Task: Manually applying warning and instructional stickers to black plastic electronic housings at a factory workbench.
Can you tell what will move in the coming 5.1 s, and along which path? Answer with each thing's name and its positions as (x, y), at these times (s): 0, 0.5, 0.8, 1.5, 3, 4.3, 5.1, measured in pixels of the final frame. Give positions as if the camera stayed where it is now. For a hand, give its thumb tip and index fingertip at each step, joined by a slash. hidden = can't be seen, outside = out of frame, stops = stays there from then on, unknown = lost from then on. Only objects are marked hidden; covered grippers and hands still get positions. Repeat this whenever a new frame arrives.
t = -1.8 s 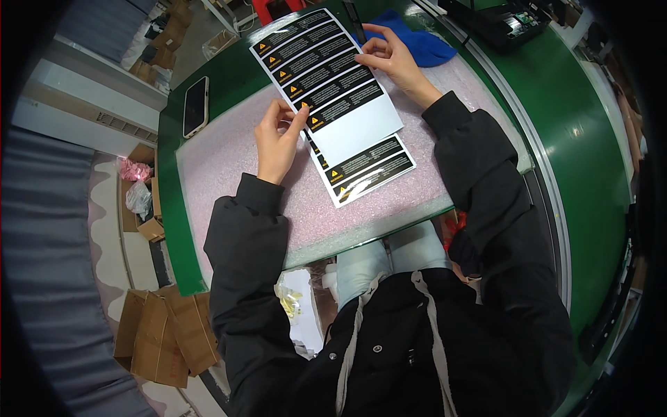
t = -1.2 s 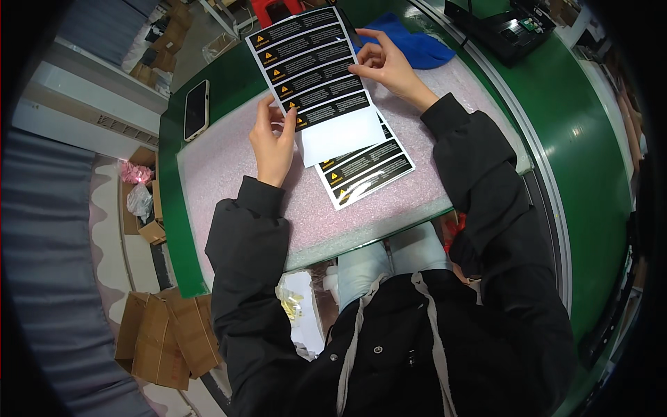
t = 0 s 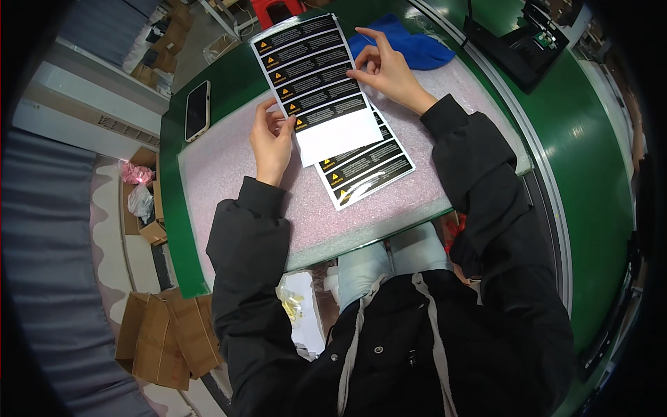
partly used warning sticker sheet: (317, 89) (319, 90) (319, 90) (324, 93) (337, 95) stops
black plastic housing: (519, 50) (519, 50) (519, 50) (544, 70) (334, 70) (362, 162) (358, 174)
black warning sticker: hidden hidden (593, 63) (575, 72) (437, 21) (620, 211) (478, 226)
black warning sticker: (330, 113) (331, 115) (330, 115) (332, 115) (351, 143) hidden hidden
black warning sticker: (323, 96) (325, 99) (323, 99) (326, 99) (347, 126) hidden hidden
left hand: (292, 117)/(280, 101) (293, 119)/(282, 101) (294, 119)/(283, 101) (296, 118)/(285, 100) (352, 230)/(354, 220) (381, 259)/(410, 265) (403, 267)/(417, 271)
right hand: (351, 74)/(358, 31) (488, 12)/outside (573, 70)/(595, 81) (561, 75)/(573, 85) (525, 63)/(496, 12) (630, 216)/(622, 196) (494, 212)/(518, 206)

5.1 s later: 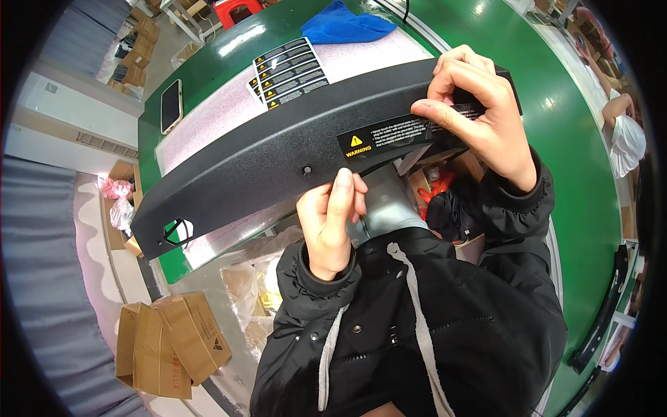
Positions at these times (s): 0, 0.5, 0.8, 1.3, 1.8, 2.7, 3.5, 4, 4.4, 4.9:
black plastic housing: (318, 141) (321, 140) (323, 139) (319, 137) (326, 138) (346, 127) (370, 118) (414, 105) (556, 91) (545, 90)
black warning sticker: (406, 127) (409, 127) (409, 128) (409, 126) (408, 125) (405, 129) (401, 127) (525, 232) (548, 102) hidden
left hand: (347, 174)/(367, 185) (342, 160)/(363, 177) (348, 157)/(362, 166) (344, 155)/(354, 160) (338, 156)/(339, 149) (332, 158)/(330, 139) (333, 148)/(340, 144) (506, 204)/(504, 185) (437, 130)/(427, 102) (293, 111)/(271, 107)
right hand: (416, 111)/(441, 106) (418, 107)/(445, 104) (425, 111)/(449, 106) (443, 105)/(439, 79) (439, 115)/(440, 46) (473, 90)/(492, 51) (531, 101)/(490, 77) (543, 175)/(522, 198) (587, 166)/(571, 172) (565, 103)/(564, 118)

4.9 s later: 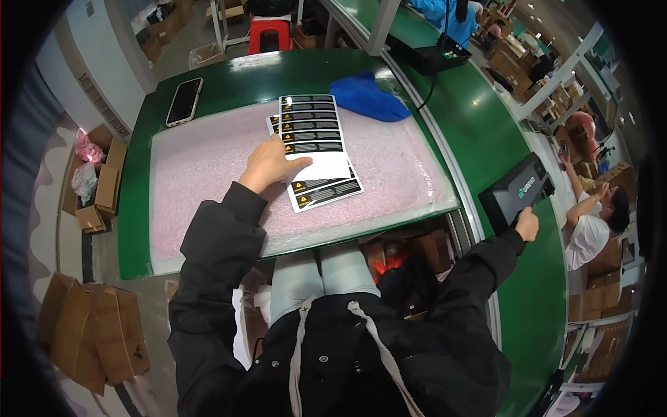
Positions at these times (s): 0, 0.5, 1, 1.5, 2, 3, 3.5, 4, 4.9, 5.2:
partly used warning sticker sheet: (313, 138) (312, 136) (311, 138) (315, 119) (286, 102) (308, 92) (317, 123) stops
black warning sticker: (314, 147) (312, 146) (313, 147) (320, 137) (314, 118) (340, 101) (352, 83) (319, 71) (322, 80) (308, 75)
black warning sticker: (312, 136) (311, 136) (311, 137) (317, 124) (297, 108) (311, 86) (304, 116) (304, 116) (307, 131) (314, 123)
left hand: (300, 159)/(281, 147) (296, 159)/(276, 148) (288, 149)/(278, 146) (286, 134)/(281, 135) (295, 125)/(297, 125) (286, 123)/(289, 130) (293, 125)/(302, 113) (282, 128)/(300, 95) (276, 128)/(281, 103) (283, 126)/(277, 99)
right hand: (531, 207)/(527, 218) (460, 104)/(462, 104) (332, 123)/(343, 119) (346, 100)/(346, 97) (311, 130)/(313, 115) (350, 100)/(347, 96) (367, 93)/(369, 83) (327, 127)/(326, 105) (326, 127)/(333, 119) (329, 129)/(335, 123)

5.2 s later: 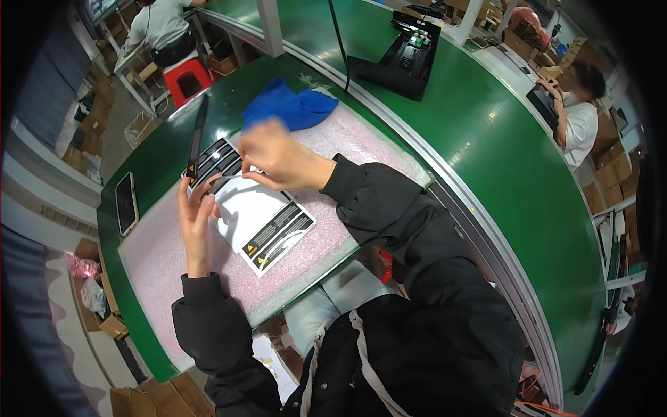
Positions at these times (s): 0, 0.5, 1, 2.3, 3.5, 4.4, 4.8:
black plastic housing: (401, 58) (410, 63) (425, 57) (257, 257) (254, 267) (258, 268) (261, 256)
black warning sticker: (197, 138) (194, 133) (166, 140) (131, 275) (146, 257) (133, 262) (130, 257)
black warning sticker: (235, 177) (468, 49) (464, 66) (323, 228) (330, 232) (328, 222) (324, 220)
left hand: (207, 199)/(190, 172) (211, 194)/(185, 169) (207, 196)/(172, 172) (264, 277)/(187, 284) (284, 277)/(189, 273) (275, 265)/(180, 270) (274, 265)/(177, 271)
right hand: (250, 177)/(251, 169) (438, 56)/(465, 52) (442, 78)/(453, 75) (386, 200)/(353, 204) (331, 228)/(345, 215) (355, 208)/(361, 177) (352, 206)/(361, 175)

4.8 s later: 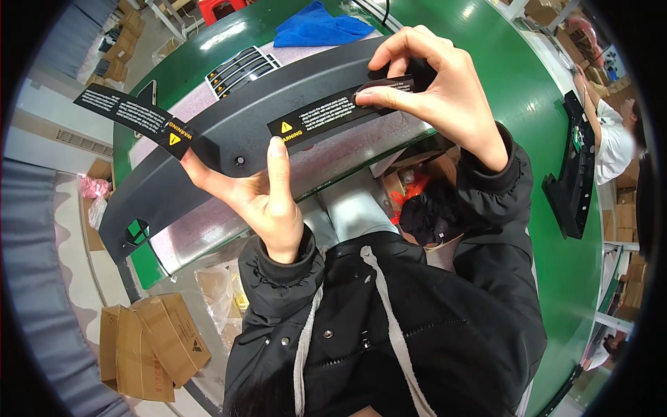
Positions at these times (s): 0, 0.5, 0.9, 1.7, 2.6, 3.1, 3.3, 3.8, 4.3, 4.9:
black plastic housing: (266, 127) (269, 122) (281, 118) (313, 139) (512, 59) (517, 83) (489, 60) stops
black warning sticker: (133, 116) (133, 119) (132, 122) (157, 111) (252, 36) (262, 51) (265, 56) (257, 64) (275, 50) (252, 26)
black warning sticker: (340, 108) (338, 107) (342, 104) (438, 201) hidden hidden hidden hidden hidden hidden
right hand: (371, 98)/(385, 68) (382, 88)/(404, 59) (302, 188)/(283, 138) (518, 119)/(474, 109) (526, 73)/(528, 89) (534, 96)/(539, 111) (493, 31)/(501, 37) (273, 63)/(269, 57) (285, 49)/(282, 45) (279, 48)/(263, 27)

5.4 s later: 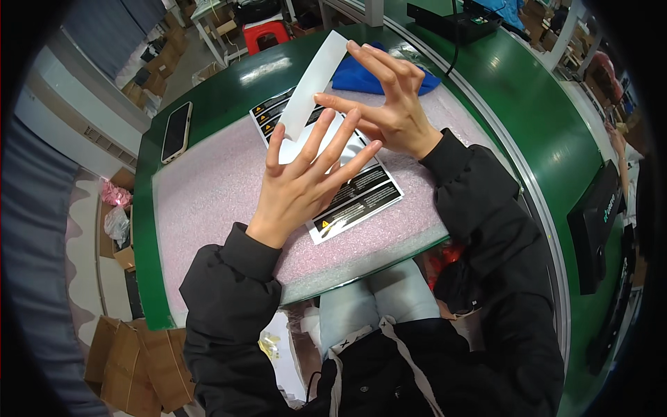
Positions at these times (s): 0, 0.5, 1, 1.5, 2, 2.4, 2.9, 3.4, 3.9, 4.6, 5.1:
black plastic housing: (454, 22) (454, 22) (454, 22) (454, 22) (454, 22) (454, 22) (454, 22) (454, 22) (454, 22) (522, 71) (585, 55)
black warning sticker: (314, 83) (321, 104) (335, 120) (350, 137) (365, 155) (362, 180) (357, 185) (359, 186) hidden hidden hidden
left hand: (343, 166)/(377, 144) (337, 171)/(369, 142) (333, 171)/(368, 141) (335, 170)/(370, 144) (314, 153)/(319, 134) (320, 152)/(321, 140) (318, 155)/(318, 147) (317, 154)/(313, 150) (300, 151)/(301, 148) (317, 168)/(310, 173) (328, 184)/(326, 184)
right hand: (339, 117)/(322, 100) (350, 117)/(334, 102) (351, 126)/(352, 112) (353, 126)/(357, 116) (358, 154)/(363, 144) (353, 176)/(357, 162) (349, 179)/(352, 164) (349, 173)/(353, 162) (525, 39)/(537, 33) (537, 98)/(545, 95) unknown

